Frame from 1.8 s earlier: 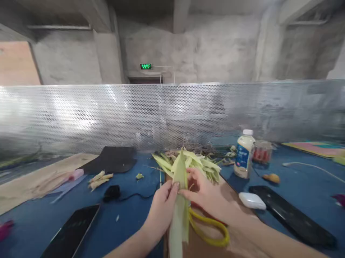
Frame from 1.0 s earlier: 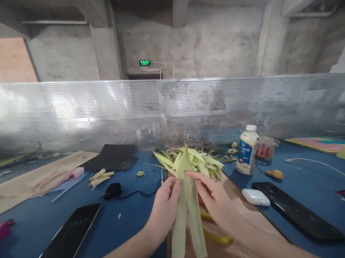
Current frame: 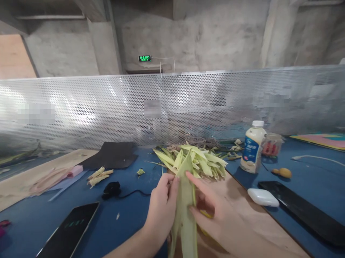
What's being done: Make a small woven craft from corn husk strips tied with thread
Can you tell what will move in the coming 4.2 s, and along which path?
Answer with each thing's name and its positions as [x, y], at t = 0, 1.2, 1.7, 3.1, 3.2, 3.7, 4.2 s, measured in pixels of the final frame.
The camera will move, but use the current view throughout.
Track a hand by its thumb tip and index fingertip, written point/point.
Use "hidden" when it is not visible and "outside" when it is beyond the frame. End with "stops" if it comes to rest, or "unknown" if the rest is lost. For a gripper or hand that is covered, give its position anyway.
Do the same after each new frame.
pale green corn husk strips: [185, 202] [205, 197] [216, 185] [201, 220] [201, 223] [197, 222] [191, 221]
left hand: [178, 179]/[179, 188] [169, 170]/[168, 179] [166, 173]/[166, 175] [194, 189]/[199, 193] [194, 191]/[198, 203] [195, 197]/[198, 204] [192, 194]/[194, 194]

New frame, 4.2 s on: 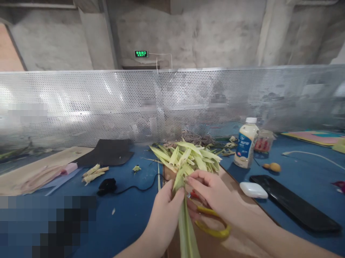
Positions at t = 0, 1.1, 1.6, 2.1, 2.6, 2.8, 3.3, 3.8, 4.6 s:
pale green corn husk strips: [184, 214] [170, 199] [145, 177] [159, 189] [176, 211] [176, 208] [182, 190] [168, 197] [169, 203]
left hand: [186, 188]/[188, 188] [162, 170]/[162, 175] [140, 159]/[139, 163] [154, 168]/[154, 167] [172, 183]/[174, 175] [170, 176]/[167, 167] [174, 179]/[170, 165] [164, 168]/[175, 173] [155, 164]/[177, 169]
right hand: [192, 180]/[190, 185] [195, 191]/[193, 199] unknown

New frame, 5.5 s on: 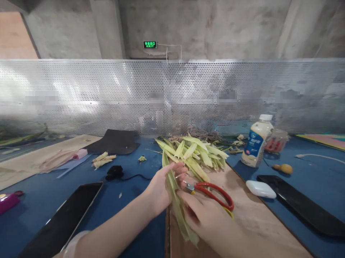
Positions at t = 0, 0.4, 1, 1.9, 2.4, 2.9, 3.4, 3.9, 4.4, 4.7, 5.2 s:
pale green corn husk strips: [175, 197] [172, 185] [181, 178] [185, 178] [182, 178] [183, 179] [182, 180] [183, 181] [184, 180] [183, 181] [180, 181]
left hand: [178, 164]/[183, 165] [169, 151]/[181, 155] [185, 158]/[202, 165] [181, 160]/[200, 167] [171, 153]/[203, 170] [177, 148]/[209, 169] [172, 147]/[201, 165] [176, 149]/[205, 168] [181, 148]/[211, 173] [184, 149]/[215, 179] [179, 138]/[209, 166]
right hand: [190, 205]/[177, 196] [182, 209]/[178, 184] [181, 200]/[178, 199] [182, 202]/[181, 205] [182, 203]/[180, 206] [182, 201]/[179, 205] [181, 206]/[178, 209] [181, 206]/[176, 203] [180, 206]/[183, 210] [182, 207]/[183, 207] [180, 208]/[181, 215]

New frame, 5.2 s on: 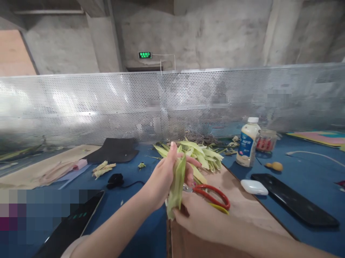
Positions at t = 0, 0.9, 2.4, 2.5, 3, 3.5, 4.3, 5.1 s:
pale green corn husk strips: [177, 183] [176, 182] [173, 185] [173, 186] [169, 186] [164, 185] [165, 187] [169, 183]
left hand: [173, 144]/[201, 168] [180, 147]/[194, 152] [158, 138]/[172, 143] [156, 139]/[168, 143] [147, 141]/[156, 143] [143, 146]/[151, 146] [145, 148]/[153, 148] [166, 156]/[174, 155]
right hand: [179, 210]/[181, 216] [180, 210]/[183, 217] [174, 206]/[171, 216] [175, 204]/[174, 216] [174, 200]/[171, 217] [174, 201]/[170, 212] [175, 216]/[170, 217] [178, 202]/[170, 219]

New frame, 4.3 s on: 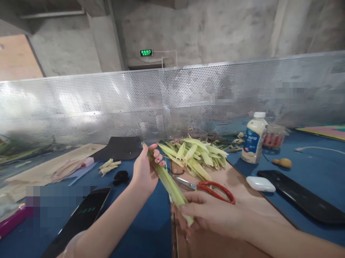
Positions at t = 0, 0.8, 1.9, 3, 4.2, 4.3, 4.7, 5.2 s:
pale green corn husk strips: [169, 183] [173, 180] [177, 181] [179, 177] [185, 175] [185, 175] [185, 173] [184, 176]
left hand: [148, 145]/[156, 146] [169, 153]/[177, 152] [171, 161]/[180, 159] [184, 178]/[184, 163] [188, 180]/[188, 163] [188, 178]/[190, 164] [197, 176]/[194, 166] [188, 171]/[193, 166]
right hand: [179, 212]/[174, 212] [183, 198]/[175, 214] unknown

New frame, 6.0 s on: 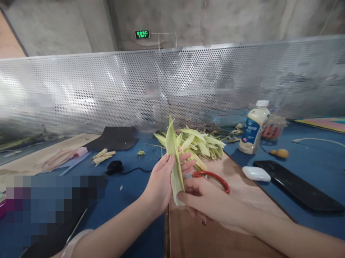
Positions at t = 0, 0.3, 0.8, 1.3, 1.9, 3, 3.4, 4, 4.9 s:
pale green corn husk strips: [175, 165] [179, 157] [177, 154] [170, 160] [166, 164] [166, 165] [168, 164] [172, 160] [172, 158]
left hand: [178, 155]/[179, 148] [184, 160]/[167, 140] [182, 160]/[182, 154] [165, 145]/[160, 134] [158, 138]/[155, 128] [158, 143]/[154, 134] [163, 146]/[146, 129] [167, 149]/[159, 141] [168, 149]/[167, 138]
right hand: [183, 197]/[183, 204] [182, 190]/[185, 196] [189, 185]/[189, 190] [185, 187]/[187, 199] [184, 192]/[189, 208] [178, 190]/[177, 198] [178, 189]/[178, 195] [182, 184]/[179, 187] [184, 181]/[183, 188]

